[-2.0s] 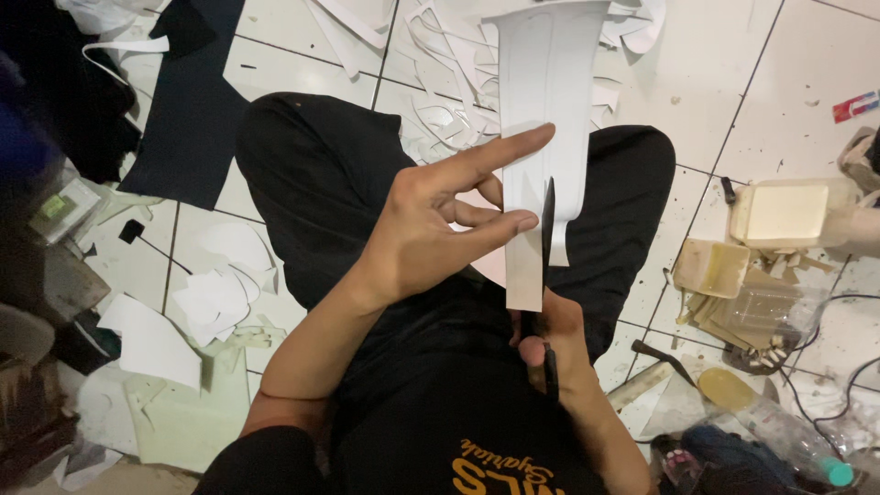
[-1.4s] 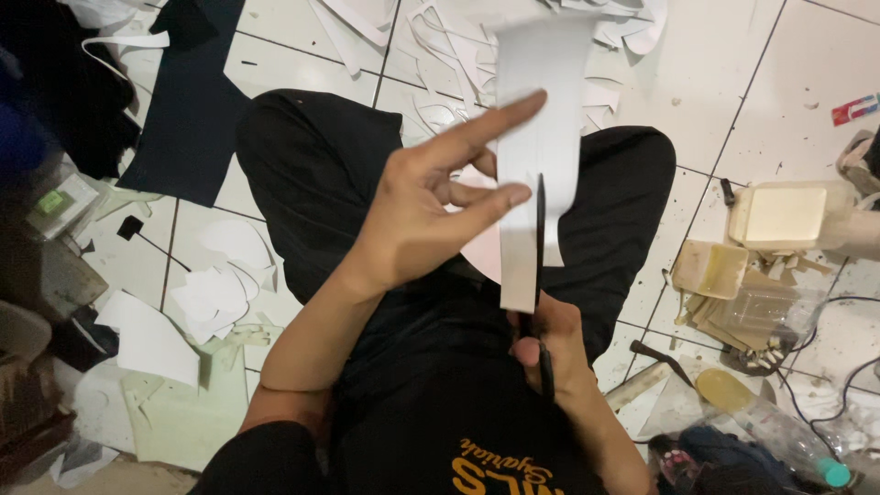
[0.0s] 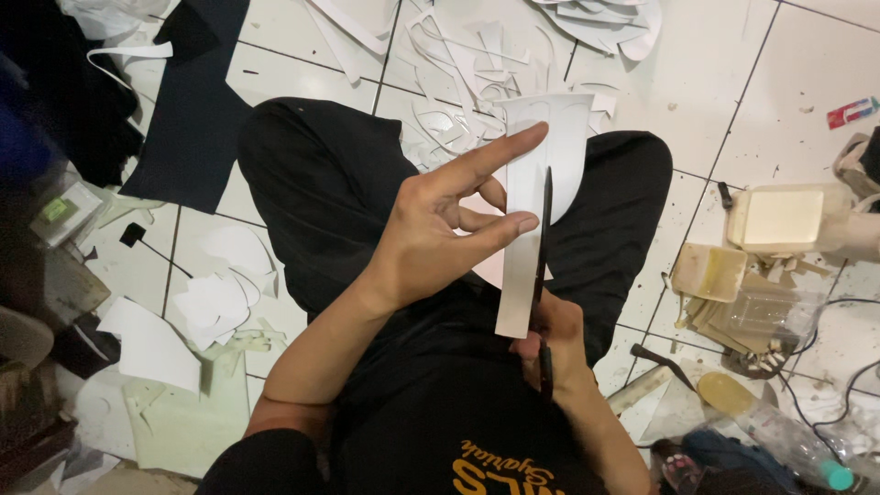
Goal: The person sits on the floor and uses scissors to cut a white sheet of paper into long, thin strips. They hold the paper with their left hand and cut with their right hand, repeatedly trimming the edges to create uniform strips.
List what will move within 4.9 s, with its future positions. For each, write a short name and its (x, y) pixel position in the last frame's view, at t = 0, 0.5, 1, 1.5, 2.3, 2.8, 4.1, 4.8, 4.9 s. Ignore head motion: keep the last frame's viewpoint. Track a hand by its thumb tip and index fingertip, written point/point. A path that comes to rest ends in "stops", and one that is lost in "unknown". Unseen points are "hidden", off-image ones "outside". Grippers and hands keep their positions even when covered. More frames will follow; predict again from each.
black scissors: (540, 282) (545, 275) (541, 272) (549, 257) (548, 256) (548, 272) (547, 246) (547, 274) (546, 276)
white paper strip with rounded ends: (524, 193) (528, 208) (525, 212) (526, 262) (530, 202) (495, 207) (440, 98) (519, 93) (525, 91)
white paper strip with square ends: (568, 158) (576, 185) (567, 162) (576, 181) hidden hidden hidden hidden hidden
left hand: (531, 223)/(533, 132) (533, 234)/(537, 147) (531, 235)/(532, 151) (540, 229)/(507, 134) (536, 191)/(528, 205) (526, 208)/(524, 212) (540, 197)/(516, 160) (540, 212)/(543, 139) (539, 215)/(548, 140)
right hand: (526, 341)/(507, 320) (533, 341)/(504, 285) (536, 344)/(510, 317) (542, 334)/(504, 281) (568, 346)/(524, 317) (565, 348)/(536, 337) (551, 334)/(509, 304) (560, 357)/(519, 334) (562, 360)/(519, 336)

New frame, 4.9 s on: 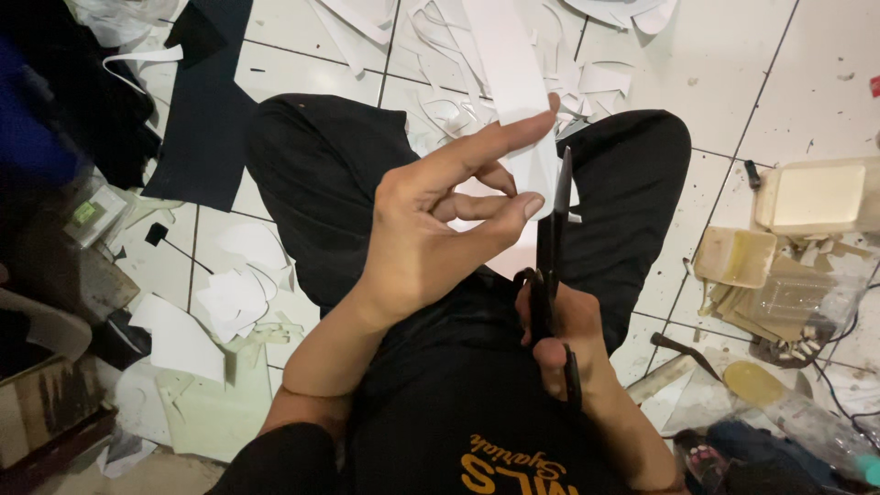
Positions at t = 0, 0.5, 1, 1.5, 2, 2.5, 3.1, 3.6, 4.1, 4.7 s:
black scissors: (549, 267) (548, 265) (543, 256) (541, 259) (538, 273) (536, 296) (536, 301) (548, 272) (542, 260) (538, 252)
white paper strip with rounded ends: (512, 76) (524, 65) (533, 63) (523, 62) (533, 81) (537, 111) (525, 135) (524, 157) (519, 163) (514, 189)
left hand: (533, 205)/(537, 126) (530, 209)/(545, 129) (529, 211)/(546, 124) (525, 206)/(538, 109) (527, 210)/(541, 118) (531, 207)/(543, 113) (528, 183)/(529, 83) (525, 199)/(524, 99) (526, 187)/(524, 92) (520, 170)/(508, 68)
right hand: (562, 354)/(524, 329) (551, 355)/(534, 336) (537, 344)/(519, 314) (533, 341)/(525, 319) (535, 341)/(521, 316) (530, 340)/(515, 312) (531, 344)/(518, 320) (528, 331)/(524, 315) (532, 327)/(513, 297) (531, 327)/(521, 303)

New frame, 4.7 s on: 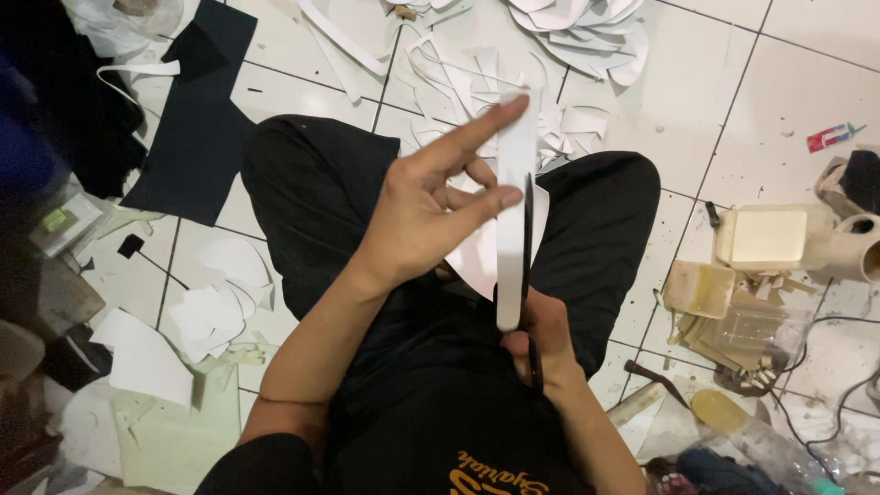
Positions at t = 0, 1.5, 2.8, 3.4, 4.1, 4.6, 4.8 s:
black scissors: (527, 275) (532, 258) (533, 255) (532, 264) (576, 251) (582, 247) (584, 245)
white paper strip with rounded ends: (513, 213) (514, 233) (523, 188) (480, 207) (394, 214) hidden hidden
left hand: (518, 196)/(513, 106) (518, 192)/(505, 157) (520, 183)/(526, 191) (522, 213)/(524, 213) (437, 151)/(452, 148) unknown
right hand: (521, 346)/(508, 324) (511, 315)/(503, 308) (534, 330)/(512, 316) (542, 341)/(511, 325) (571, 289)/(571, 305) (578, 270)/(568, 301) (573, 266)/(568, 298)

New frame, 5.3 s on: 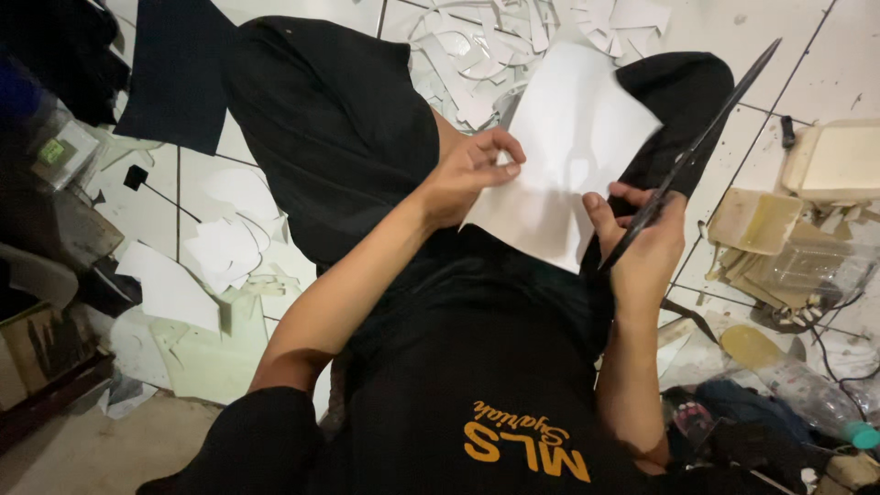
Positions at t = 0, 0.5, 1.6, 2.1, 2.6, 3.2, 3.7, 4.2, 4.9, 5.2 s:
black scissors: (677, 172) (690, 180) (718, 127) (558, 228) (555, 237) (558, 243) (562, 241) (562, 242) (557, 245) (557, 248)
white paper strip with square ends: hidden (520, 112) (535, 74) (500, 5) (527, 27) (542, 35) (550, 24) (543, 35) (541, 24) (537, 34)
white lined paper sheet: (564, 154) (592, 203) (606, 210) stops
left hand: (517, 166)/(522, 150) (485, 120)/(481, 121) (540, 133)/(532, 43) (522, 129)/(525, 12) (538, 170)/(559, 66) (551, 178)/(571, 77) (556, 189)/(583, 68) (551, 183)/(577, 58) (555, 175)/(575, 53) (547, 167)/(562, 19)
right hand: (588, 194)/(635, 199) (620, 203)/(671, 213) (549, 190)/(611, 185) (554, 302)/(518, 244) (563, 334)/(530, 281) (564, 338)/(540, 304) (569, 343)/(538, 298) (561, 333)/(546, 304) (560, 330)/(537, 295) (554, 332)/(541, 303)

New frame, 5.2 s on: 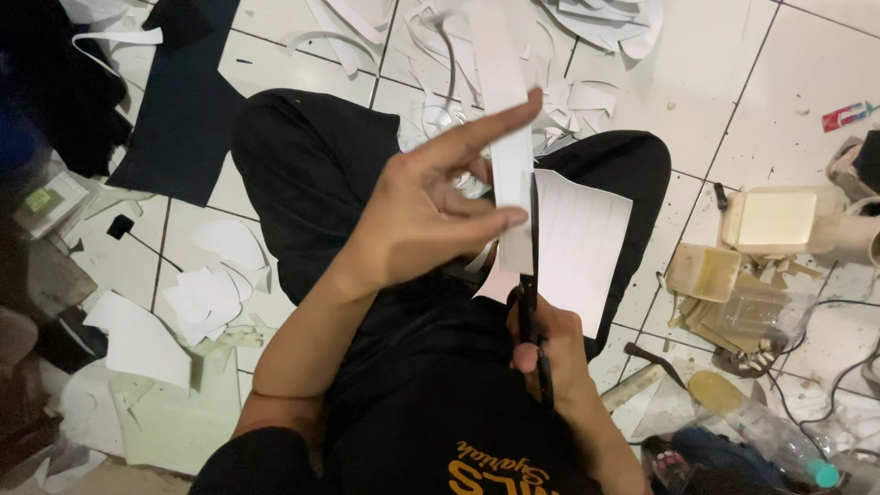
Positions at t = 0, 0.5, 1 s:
white paper strip with square ends: (509, 117) (510, 122) (519, 167)
left hand: (520, 215)/(527, 107) (523, 220)/(536, 127) (528, 227)/(539, 130)

